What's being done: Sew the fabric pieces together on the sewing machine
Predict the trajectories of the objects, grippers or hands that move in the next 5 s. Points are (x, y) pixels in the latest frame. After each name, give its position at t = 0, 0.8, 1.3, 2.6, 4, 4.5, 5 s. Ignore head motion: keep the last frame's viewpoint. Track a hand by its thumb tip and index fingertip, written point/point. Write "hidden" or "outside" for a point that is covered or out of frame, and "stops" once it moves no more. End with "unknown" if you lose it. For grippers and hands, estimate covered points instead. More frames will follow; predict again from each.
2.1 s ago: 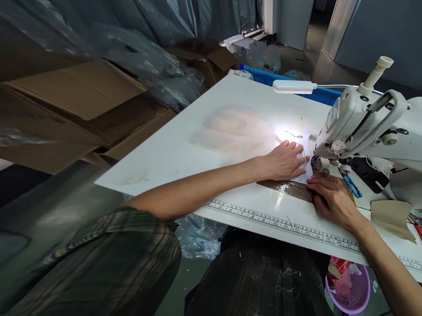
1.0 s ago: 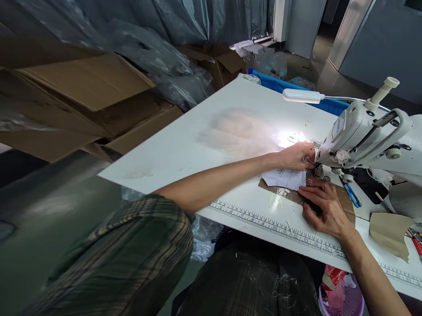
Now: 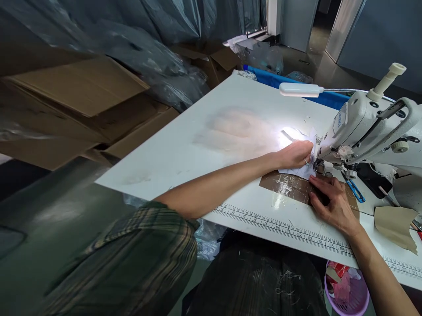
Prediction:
white fabric pieces with marked label: (303, 167) (303, 164) (298, 147) (297, 147) (307, 143) (311, 136) (311, 136)
stack of sheer pink fabric: (234, 131) (234, 131) (234, 131) (234, 131) (234, 131) (234, 131) (242, 141)
left hand: (306, 156)/(309, 158) (305, 151)/(309, 153) (304, 125)/(302, 128) (301, 236)/(304, 218) (301, 156)/(299, 158) (300, 149)/(303, 135) (245, 126)/(245, 108)
right hand: (311, 194)/(305, 178) (311, 192)/(304, 176) (314, 199)/(308, 198) (319, 173)/(322, 183) unknown

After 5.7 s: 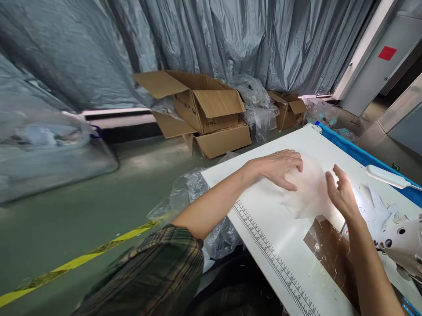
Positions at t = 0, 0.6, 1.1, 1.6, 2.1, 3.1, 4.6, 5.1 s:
stack of sheer pink fabric: (304, 183) (303, 183) (301, 186) (315, 172) (310, 173) (321, 190) (326, 184) (326, 186)
single sheer fabric piece: hidden hidden hidden hidden (321, 185) (330, 245) (345, 261) (340, 258)
left hand: (293, 189)/(299, 174) (304, 164)/(299, 157) (286, 192)/(305, 181) (307, 174)/(312, 160) (305, 155)/(302, 152) (320, 213)/(329, 198) (323, 195)/(334, 189) (327, 241)/(325, 237)
right hand: (325, 173)/(326, 167) (307, 180)/(302, 174) (298, 200)/(305, 169) (314, 177)/(316, 176) (322, 165)/(311, 169) (322, 281)/(319, 286) (378, 284)/(365, 274) (360, 283)/(351, 274)

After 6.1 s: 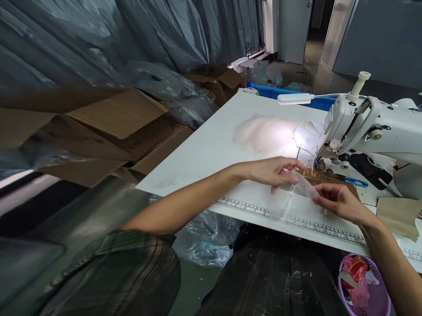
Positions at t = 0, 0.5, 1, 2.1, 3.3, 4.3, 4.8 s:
single sheer fabric piece: (297, 191) (307, 182) (303, 182) (305, 179) (296, 208) (306, 180) (303, 182)
left hand: (300, 184)/(307, 175) (306, 166)/(307, 168) (269, 231)/(298, 183) (300, 166)/(302, 156) (305, 192)/(315, 173) (303, 179)/(309, 169) (307, 178)/(310, 178)
right hand: (311, 199)/(305, 197) (330, 173)/(334, 180) (318, 179)/(320, 171) (331, 178)/(323, 176) (298, 208)/(289, 209) (315, 175)/(317, 177) (315, 180)/(312, 179)

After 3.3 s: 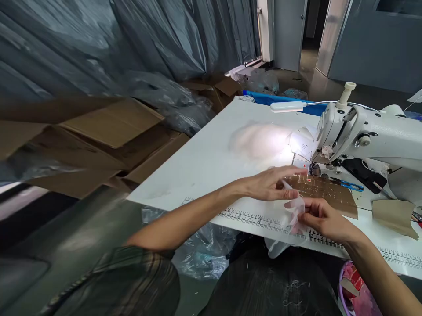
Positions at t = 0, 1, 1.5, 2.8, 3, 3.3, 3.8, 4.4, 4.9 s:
single sheer fabric piece: (291, 215) (303, 186) (300, 187) (287, 176) stops
left hand: (299, 199)/(310, 179) (299, 185)/(305, 175) (303, 184)/(306, 184) outside outside outside outside outside outside
right hand: (292, 215)/(284, 217) (311, 180)/(313, 182) (311, 186)/(309, 184) outside outside outside outside outside outside

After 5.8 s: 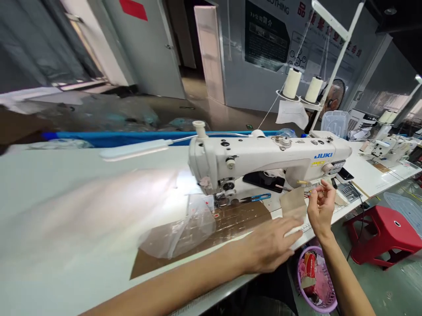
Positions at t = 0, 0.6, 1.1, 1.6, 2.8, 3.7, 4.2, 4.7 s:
single sheer fabric piece: (183, 232) (205, 219) (204, 228) (216, 233) (217, 232) (208, 235) (214, 232) (214, 229)
left hand: (291, 247)/(304, 233) (188, 227)/(193, 216) (184, 223)/(200, 213) (203, 229)/(205, 230) (205, 225)/(206, 232) (198, 220)/(199, 222) (207, 221)/(209, 218) (210, 217)/(215, 209)

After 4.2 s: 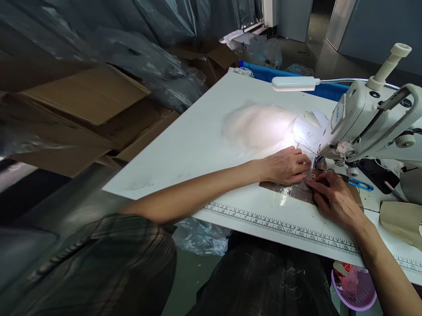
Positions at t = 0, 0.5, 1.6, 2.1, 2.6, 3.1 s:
left hand: (306, 175)/(305, 171) (309, 173)/(312, 166) (311, 171)/(308, 174) (304, 181)/(304, 185) (302, 183)/(303, 185) (302, 182)/(305, 181)
right hand: (316, 190)/(304, 183) (318, 187)/(307, 178) (318, 185)/(309, 177) (319, 185)/(309, 176) (318, 185)/(308, 176) (318, 181)/(311, 169)

